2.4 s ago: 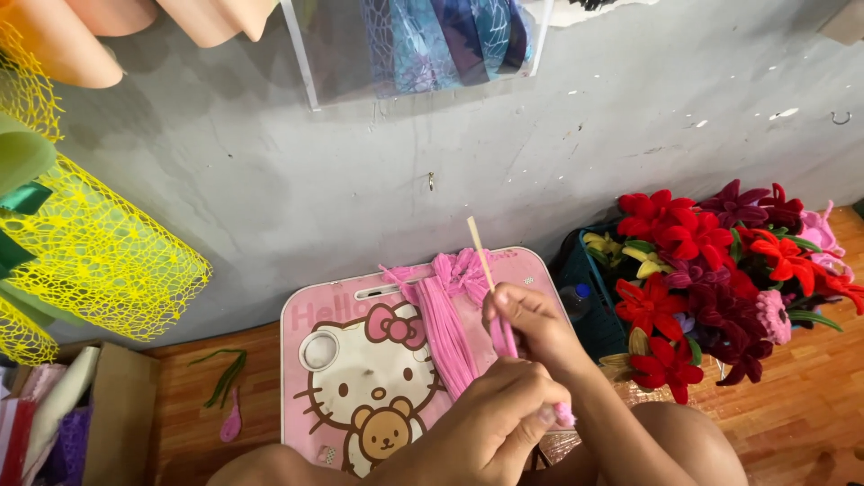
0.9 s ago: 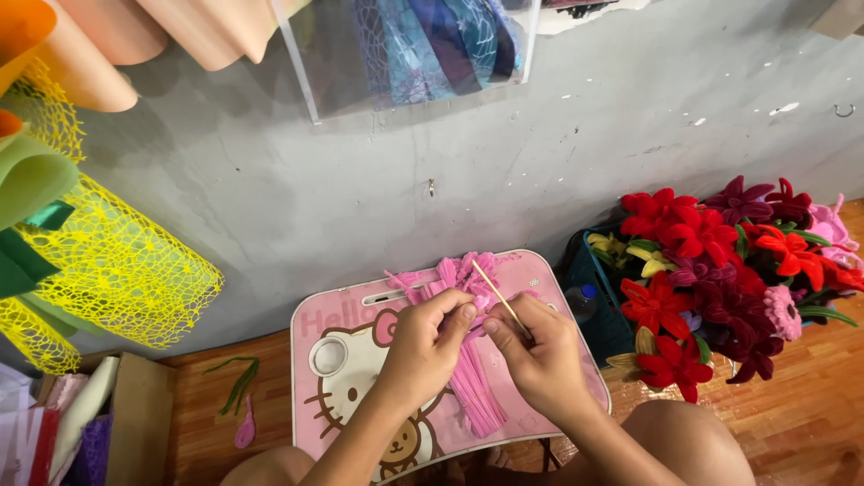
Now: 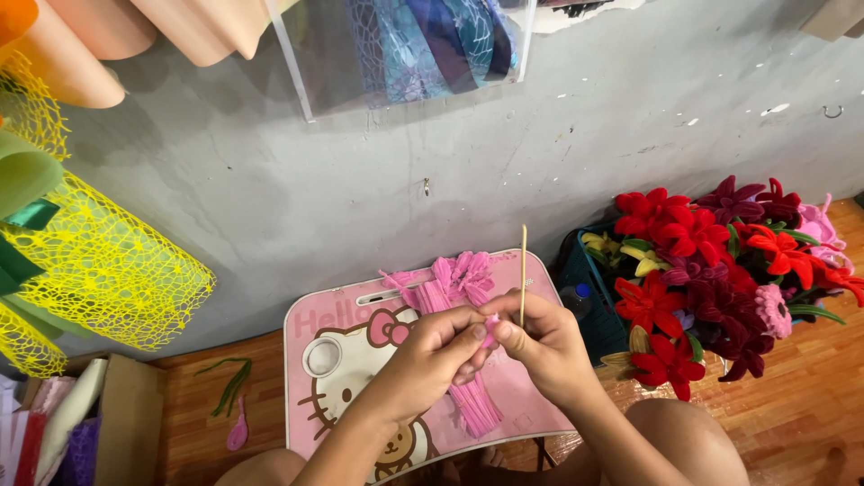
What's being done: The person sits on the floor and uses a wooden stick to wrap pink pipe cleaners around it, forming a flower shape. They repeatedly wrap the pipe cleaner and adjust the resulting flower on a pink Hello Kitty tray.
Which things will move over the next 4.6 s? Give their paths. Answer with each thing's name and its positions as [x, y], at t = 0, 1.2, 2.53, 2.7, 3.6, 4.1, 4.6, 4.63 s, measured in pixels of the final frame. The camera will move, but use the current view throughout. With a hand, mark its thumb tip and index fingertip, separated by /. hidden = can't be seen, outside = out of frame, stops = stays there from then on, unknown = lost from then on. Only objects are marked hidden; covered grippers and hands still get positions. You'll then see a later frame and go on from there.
thin wooden stick: [522, 279] [440, 314] [427, 305] [418, 304] [521, 297] [470, 316] [503, 289] [502, 288]
small folded bunch of pink pipe cleaners: [489, 331] [408, 310] [420, 300] [388, 288] [427, 317] [449, 333] hidden hidden
left hand: [487, 326]/[487, 350] [402, 269]/[396, 311] [387, 270]/[396, 281] [359, 262]/[363, 266] [442, 296]/[451, 318] [411, 283]/[418, 300] [489, 337]/[489, 313] [488, 339]/[489, 316]
right hand: [494, 326]/[480, 315] [476, 332]/[474, 344] [456, 362]/[435, 353] [462, 368]/[448, 375] [501, 297]/[469, 320] [440, 349]/[470, 352] [482, 334]/[496, 345] [484, 332]/[495, 345]

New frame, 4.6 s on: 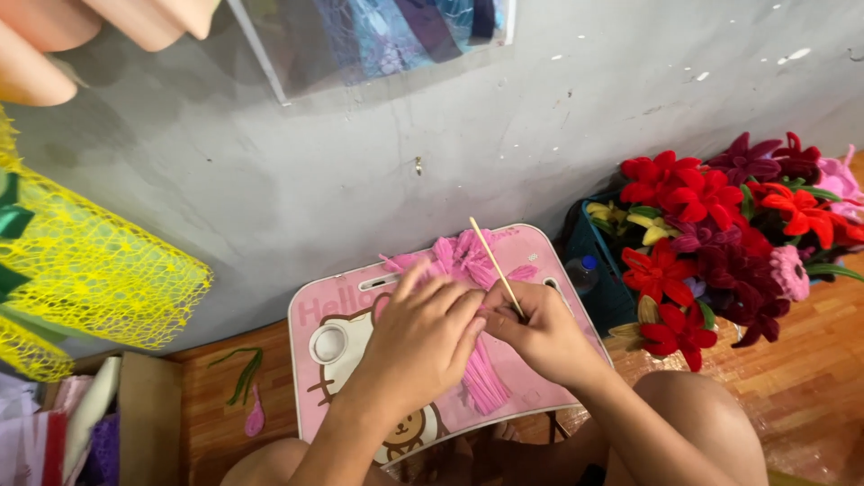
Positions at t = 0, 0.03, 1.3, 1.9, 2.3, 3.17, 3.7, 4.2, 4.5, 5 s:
thin wooden stick: [498, 270] [497, 269] [461, 327] [464, 295] [475, 268] [517, 250] [494, 265] [474, 263] [501, 231] [485, 258]
small folded bunch of pink pipe cleaners: hidden hidden hidden hidden hidden [441, 272] [463, 265] [463, 269] [468, 270] [438, 251]
single long pink pipe cleaner: hidden hidden hidden [469, 284] [467, 298] [496, 214] [468, 232] [462, 232] [504, 220] [431, 236]
left hand: [484, 322]/[484, 296] [482, 323]/[483, 299] [463, 395]/[463, 396] [464, 404]/[460, 400] [463, 380]/[464, 378] [447, 259]/[441, 249] [466, 271]/[463, 257] [467, 285]/[466, 277] [463, 300]/[469, 301] [450, 268]/[437, 259]
right hand: [478, 318]/[493, 329] [480, 316]/[491, 328] [478, 353]/[484, 352] [505, 315]/[508, 320] [497, 300]/[496, 303] [500, 277]/[486, 271] [482, 293]/[486, 300] [466, 301]/[476, 300] [506, 265]/[505, 265] [465, 306]/[450, 302]

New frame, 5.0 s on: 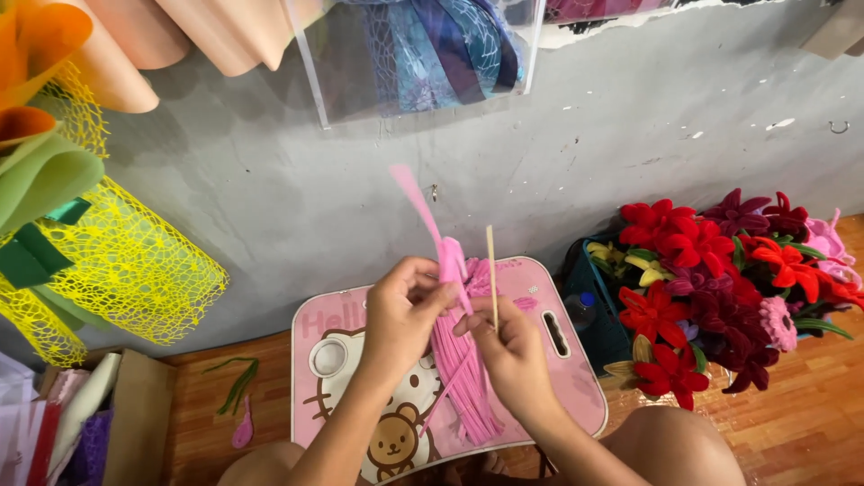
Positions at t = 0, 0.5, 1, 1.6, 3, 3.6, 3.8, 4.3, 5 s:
thin wooden stick: [493, 281] [494, 272] [494, 277] [675, 236] [604, 248] [658, 247] [691, 259] [663, 259] [633, 243]
small folded bunch of pink pipe cleaners: [451, 270] [475, 290] [445, 299] [510, 314] hidden hidden hidden hidden hidden
single long pink pipe cleaner: [445, 257] [459, 276] [420, 272] [510, 306] [532, 329] [524, 310] [529, 303] [513, 290] [514, 282]
left hand: [461, 286]/[449, 278] [485, 300]/[493, 273] [438, 270]/[438, 279] [516, 316]/[517, 342] [521, 341]/[504, 353] [543, 373]/[507, 308] [524, 340]/[503, 308] [508, 326]/[487, 309] [453, 303]/[453, 308]
right hand: [471, 324]/[458, 319] [481, 317]/[476, 338] [487, 331]/[479, 318] [595, 259]/[590, 250] [544, 286]/[539, 267] [579, 270]/[584, 274] [602, 267]/[610, 270] [573, 283]/[583, 283] [583, 270]/[594, 278]

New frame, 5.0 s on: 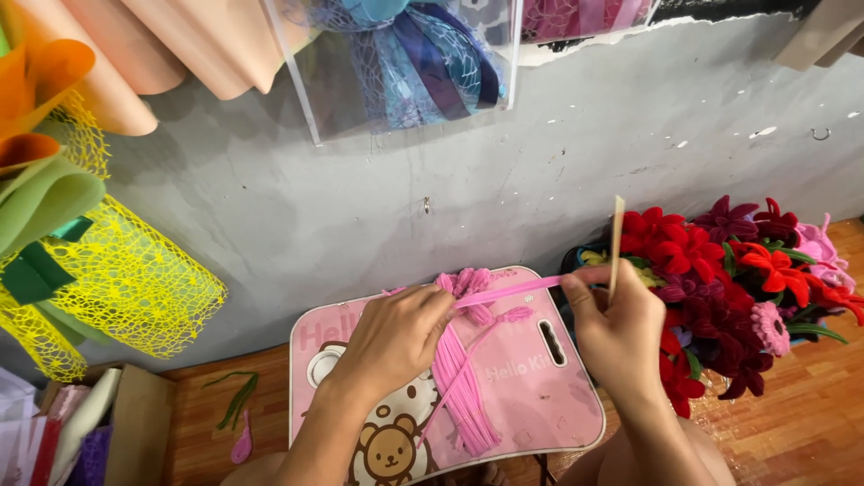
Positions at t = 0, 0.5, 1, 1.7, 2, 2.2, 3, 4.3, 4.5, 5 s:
thin wooden stick: [616, 251] [455, 354] [529, 277] [468, 372] [471, 273] [578, 248] [530, 262] [532, 270] [485, 304] [457, 329]
small folded bunch of pink pipe cleaners: hidden hidden hidden hidden hidden [442, 296] [487, 317] [481, 324] [461, 336] [449, 343]
single long pink pipe cleaner: [502, 292] [509, 327] [531, 381] [500, 344] [489, 330] [483, 288] [518, 293] [470, 276] [471, 271] [446, 280]
left hand: [443, 312]/[443, 318] [446, 341]/[457, 345] [457, 317]/[468, 317] [484, 365]/[489, 372] [461, 342]/[462, 349] [435, 318]/[442, 310] [475, 332]/[475, 344] [461, 310]/[458, 315] [462, 316]/[465, 319] [452, 296]/[460, 306]
right hand: [569, 279]/[580, 286] [501, 351]/[472, 337] [478, 331]/[500, 350] [506, 373]/[494, 379] [502, 318]/[502, 328] [556, 274]/[552, 279] [514, 289]/[514, 319] [512, 310]/[502, 306] [468, 329]/[466, 334] [453, 362]/[486, 368]

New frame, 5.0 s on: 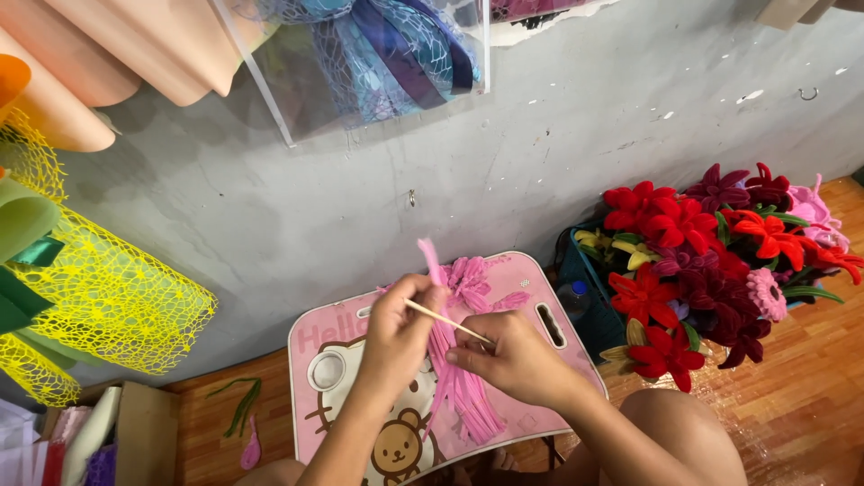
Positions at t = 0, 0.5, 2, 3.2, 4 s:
thin wooden stick: [451, 323] [546, 240] [485, 261] hidden [420, 394]
small folded bunch of pink pipe cleaners: [443, 337] [500, 311] [500, 304] [465, 297] [450, 356]
single long pink pipe cleaner: [435, 274] [443, 283] [403, 275] [439, 260] [424, 253]
left hand: [442, 290]/[452, 299] [413, 287]/[416, 290] [417, 286]/[424, 298] [456, 313]/[460, 314] [440, 303]/[442, 302]
right hand: [449, 356]/[483, 360] [517, 272]/[523, 295] [526, 290]/[536, 317] [494, 297]/[482, 312] [469, 388]/[499, 394]

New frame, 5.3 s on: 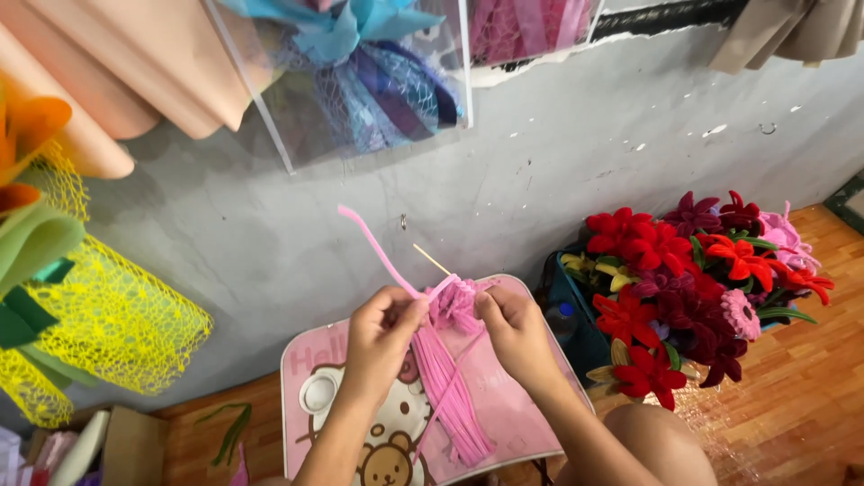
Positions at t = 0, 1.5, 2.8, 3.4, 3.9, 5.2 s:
thin wooden stick: [443, 269] [431, 294] [421, 318] [428, 324] [412, 309] [434, 306]
small folded bunch of pink pipe cleaners: [456, 288] [447, 313] [431, 334] [437, 334] [433, 329] [455, 331]
single long pink pipe cleaner: [389, 267] [387, 268] [383, 269] [386, 275] [374, 268] [415, 271]
left hand: [424, 300]/[424, 311] [414, 299]/[424, 301] [407, 306]/[419, 309] [419, 319]/[426, 316] [409, 310]/[415, 307] [453, 329]/[463, 327]
right hand: [482, 293]/[490, 324] [472, 326]/[492, 358] [453, 350]/[448, 375] [451, 348]/[459, 374] [459, 349]/[454, 358] [461, 342]/[459, 350]

